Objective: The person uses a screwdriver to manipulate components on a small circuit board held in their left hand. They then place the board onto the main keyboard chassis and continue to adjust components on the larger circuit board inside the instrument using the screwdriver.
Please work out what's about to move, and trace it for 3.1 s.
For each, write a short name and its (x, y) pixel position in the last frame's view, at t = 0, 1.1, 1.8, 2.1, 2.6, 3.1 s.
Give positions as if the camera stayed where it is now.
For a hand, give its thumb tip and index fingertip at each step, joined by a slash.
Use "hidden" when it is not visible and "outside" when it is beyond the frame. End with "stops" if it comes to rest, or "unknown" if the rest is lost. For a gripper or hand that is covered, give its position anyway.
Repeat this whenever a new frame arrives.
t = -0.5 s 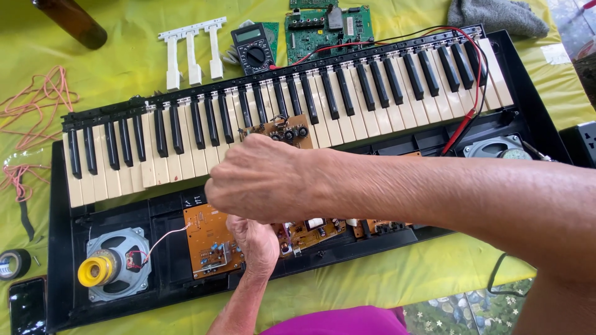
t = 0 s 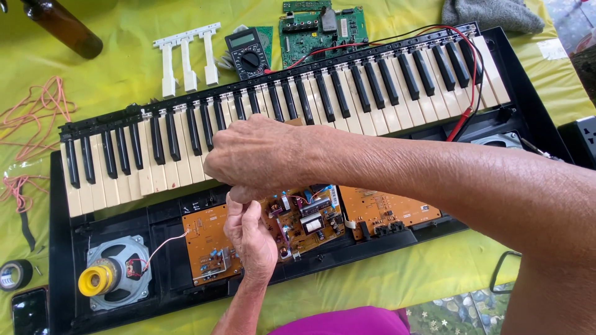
brown power supply circuit board with transformer: (300, 214) (297, 239) (296, 242) (305, 222) (292, 251) (302, 210)
left hand: (256, 195)/(255, 185) (250, 193)/(260, 187) (246, 190)/(257, 192) (249, 184)/(259, 181) (254, 186)/(261, 185) (254, 186)/(255, 182)
right hand: (237, 189)/(244, 178) (258, 196)/(265, 199) (256, 190)/(261, 197) (247, 179)/(253, 182) (277, 208)/(281, 206) (460, 185)/(462, 181)

